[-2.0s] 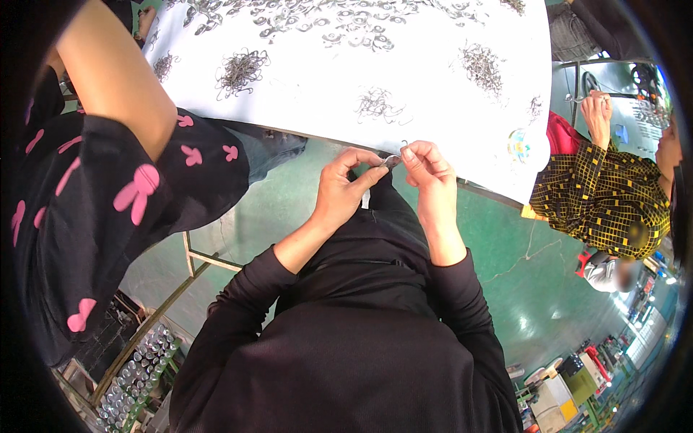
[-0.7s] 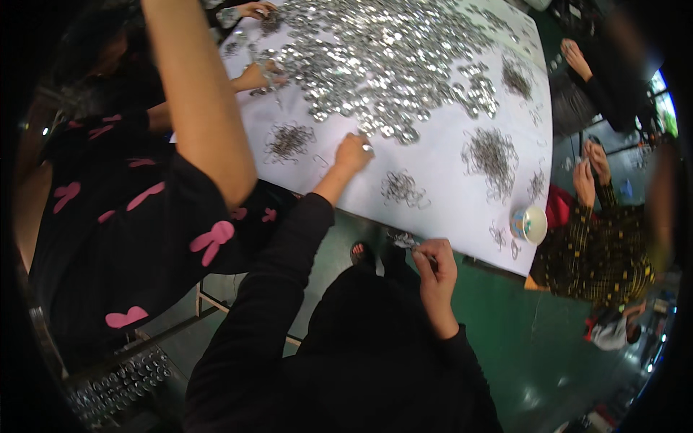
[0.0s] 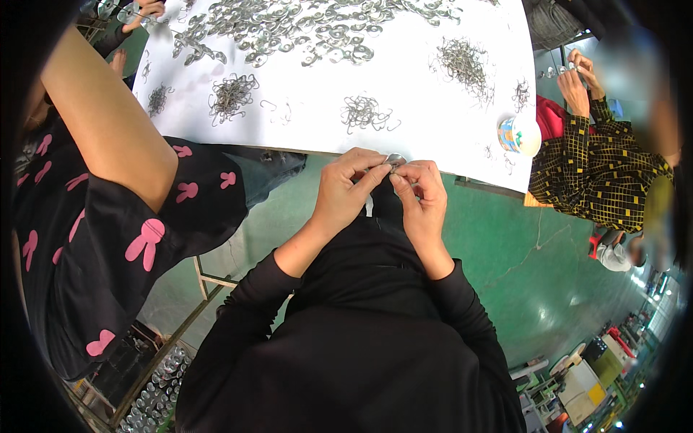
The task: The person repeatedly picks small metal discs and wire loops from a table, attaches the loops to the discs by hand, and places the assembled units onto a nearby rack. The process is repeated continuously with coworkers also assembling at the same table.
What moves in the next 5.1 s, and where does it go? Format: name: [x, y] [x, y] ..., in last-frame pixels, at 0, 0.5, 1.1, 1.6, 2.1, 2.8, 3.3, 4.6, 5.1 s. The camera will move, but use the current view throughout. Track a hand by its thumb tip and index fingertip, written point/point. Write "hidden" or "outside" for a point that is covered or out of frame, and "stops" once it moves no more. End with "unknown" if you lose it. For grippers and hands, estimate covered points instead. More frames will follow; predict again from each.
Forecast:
long chain of metal discs and hooks: [392, 167] [393, 164] [387, 170] [388, 176] [381, 183] [377, 187] [375, 186] [380, 164] [385, 164]
wire hook: hidden hidden hidden [409, 102] [411, 97] [410, 116] [386, 181] hidden hidden
metal disc: hidden hidden hidden hidden hidden hidden hidden [381, 127] [386, 160]
left hand: [384, 168]/[386, 159] [383, 168]/[385, 156] [387, 188]/[387, 178] [386, 193]/[387, 182] [380, 198]/[381, 187] [374, 198]/[375, 188] [369, 193]/[369, 183] [368, 133]/[368, 126] [374, 168]/[374, 159]
right hand: [394, 177]/[398, 174] [401, 172]/[403, 170] [411, 100]/[411, 86] [415, 108]/[415, 108] [422, 92]/[418, 87] [410, 111]/[408, 114] [391, 183]/[390, 183] [390, 174]/[392, 169] [386, 174]/[391, 169]

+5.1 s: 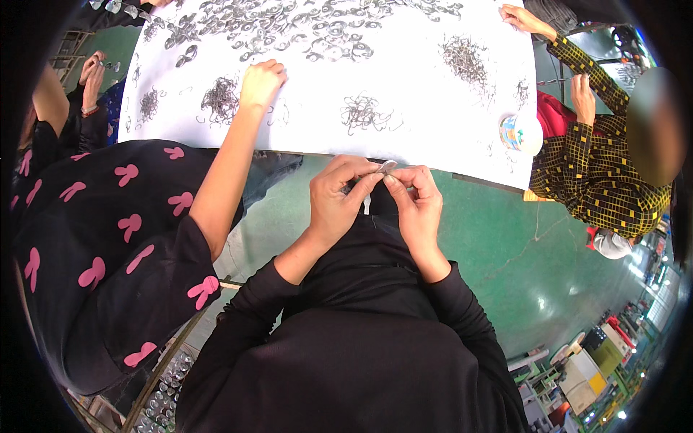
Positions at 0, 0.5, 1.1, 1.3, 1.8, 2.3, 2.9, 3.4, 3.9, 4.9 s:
long chain of metal discs and hooks: [387, 170] [384, 176] [382, 173] [382, 172] [393, 176] [387, 181] [379, 184] [385, 181] stops
wire hook: hidden [395, 125] [402, 156] [399, 166] [404, 165] hidden hidden hidden hidden hidden
metal disc: hidden hidden hidden hidden hidden [313, 55] [385, 173] hidden hidden hidden
wire hook: hidden hidden hidden hidden hidden hidden hidden hidden [452, 120] [395, 186]
right hand: [388, 180]/[393, 175] [402, 117]/[409, 119] [412, 151]/[406, 155] [408, 166]/[403, 169] [411, 172]/[408, 171] [404, 199]/[403, 196] [392, 191]/[391, 189] [407, 181]/[414, 178] [457, 126]/[457, 114] [400, 186]/[399, 186]

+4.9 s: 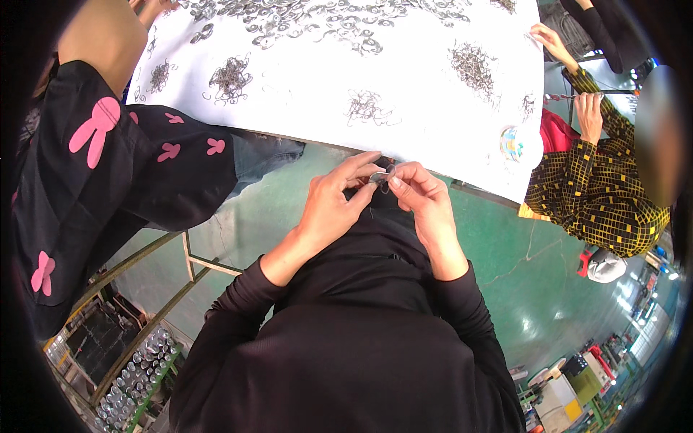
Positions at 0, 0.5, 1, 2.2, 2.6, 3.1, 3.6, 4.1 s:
long chain of metal discs and hooks: [379, 178] [377, 177] [375, 182] [386, 185] [382, 190] [399, 202] [440, 206] [471, 221]
metal disc: hidden hidden [364, 37] [397, 180] hidden hidden hidden hidden
wire hook: hidden hidden hidden hidden hidden [429, 131] [493, 200] [518, 260]
left hand: [373, 186]/[374, 152] [354, 137]/[356, 113] [372, 45]/[356, 39] [383, 192]/[383, 183] [382, 210]/[378, 204] [402, 230]/[401, 222] [452, 236]/[454, 228] [491, 242]/[494, 233]
right hand: [393, 180]/[392, 180] [385, 192]/[389, 184] [380, 196]/[386, 190] [394, 198]/[400, 193] [433, 170]/[435, 163] [440, 127]/[442, 123] [495, 197]/[491, 186] [527, 265]/[523, 258]

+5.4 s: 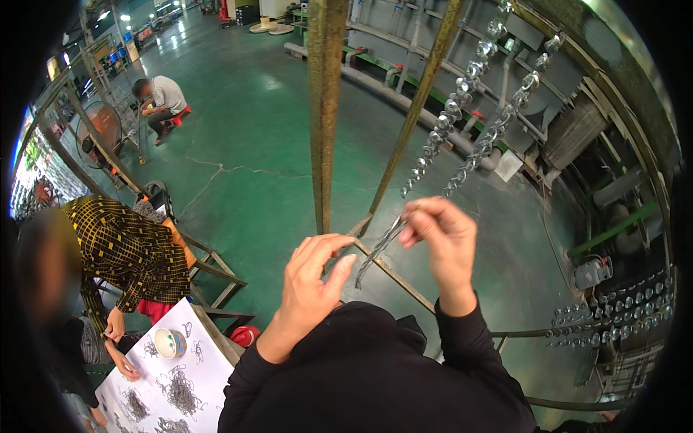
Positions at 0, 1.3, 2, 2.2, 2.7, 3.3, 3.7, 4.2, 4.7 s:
long chain of metal discs and hooks: [379, 249] [496, 130] [471, 133] [471, 133] hidden hidden hidden hidden hidden
large tangle of wire hooks: [180, 392] [180, 392] [180, 392] [180, 392] [180, 392] [180, 392] [180, 392] [184, 401] [190, 404]
left hand: [352, 257]/[350, 243] [312, 249]/[313, 242] [276, 278]/[277, 272] [252, 284]/[250, 276] [220, 357]/[215, 353] outside [276, 424]/outside [253, 400]/[245, 418] [253, 409]/[247, 418]
right hand: [415, 214]/[407, 207] [579, 32]/[576, 30] [529, 92]/[541, 85] [308, 265]/[296, 253] [281, 321]/[267, 324] [219, 393]/[217, 398] [241, 408]/[237, 408] [193, 397]/[183, 400] [181, 390]/[178, 397]

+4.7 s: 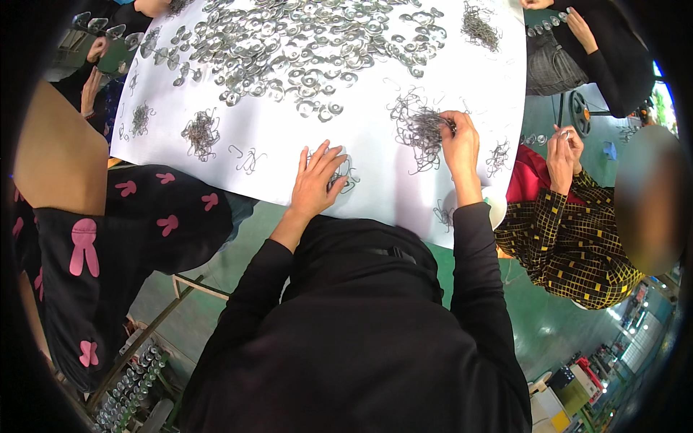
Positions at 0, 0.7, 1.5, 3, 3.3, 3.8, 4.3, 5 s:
short chain of metal discs and hooks: hidden hidden [338, 130] [366, 122] [378, 136] [374, 131] [348, 114] [326, 114]
large tangle of wire hooks: [424, 128] [440, 127] stops
metal disc: hidden hidden hidden [330, 111] [330, 105] [376, 123] hidden hidden
left hand: [346, 178]/[346, 158] [338, 171]/[342, 156] [337, 126]/[337, 124] [335, 133]/[329, 118] [332, 116]/[330, 106] [364, 133]/[363, 129] [337, 122]/[334, 117] [315, 123]/[313, 118]
right hand: [444, 131]/[444, 116] [391, 121]/[390, 116] [373, 136]/[379, 132] [376, 118]/[376, 118] [385, 138]/[387, 137] [382, 138]/[384, 136] [397, 133]/[402, 119] [376, 140]/[381, 136]

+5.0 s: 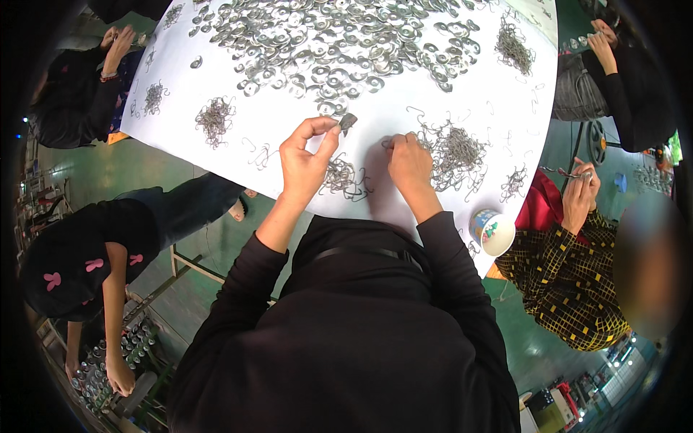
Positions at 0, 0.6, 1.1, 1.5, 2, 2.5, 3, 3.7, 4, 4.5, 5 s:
short chain of metal discs and hooks: [346, 122] [372, 130] [386, 136] [373, 146] [369, 133] [333, 120] [334, 124] [383, 152] [387, 154] [384, 152] [393, 129]
wire hook: [387, 144] [380, 118] hidden hidden hidden hidden hidden hidden hidden hidden hidden
metal disc: hidden hidden [326, 106] [365, 116] [368, 124] hidden hidden hidden hidden hidden hidden
wire hook: hidden hidden hidden hidden hidden [402, 158] [398, 157] [393, 128] hidden hidden hidden
metal disc: hidden hidden hidden hidden hidden hidden hidden [336, 118] [338, 110] [390, 116] [398, 117]
left hand: [334, 131]/[333, 126] [360, 140]/[357, 132] [328, 114]/[324, 101] [355, 117]/[356, 114] [357, 133]/[359, 124] [321, 122]/[321, 112] [324, 129]/[325, 118] [373, 158]/[373, 152] [332, 116]/[328, 106] [372, 120]/[377, 116] [381, 129]/[384, 120]
right hand: [393, 151]/[398, 147] [383, 127]/[380, 128] [393, 136]/[394, 131] [379, 145]/[380, 142] [388, 141]/[390, 136] [406, 143]/[410, 141] [400, 162]/[403, 158] [389, 142]/[394, 141] [402, 150]/[409, 147] [398, 145]/[404, 143] [436, 130]/[440, 126]

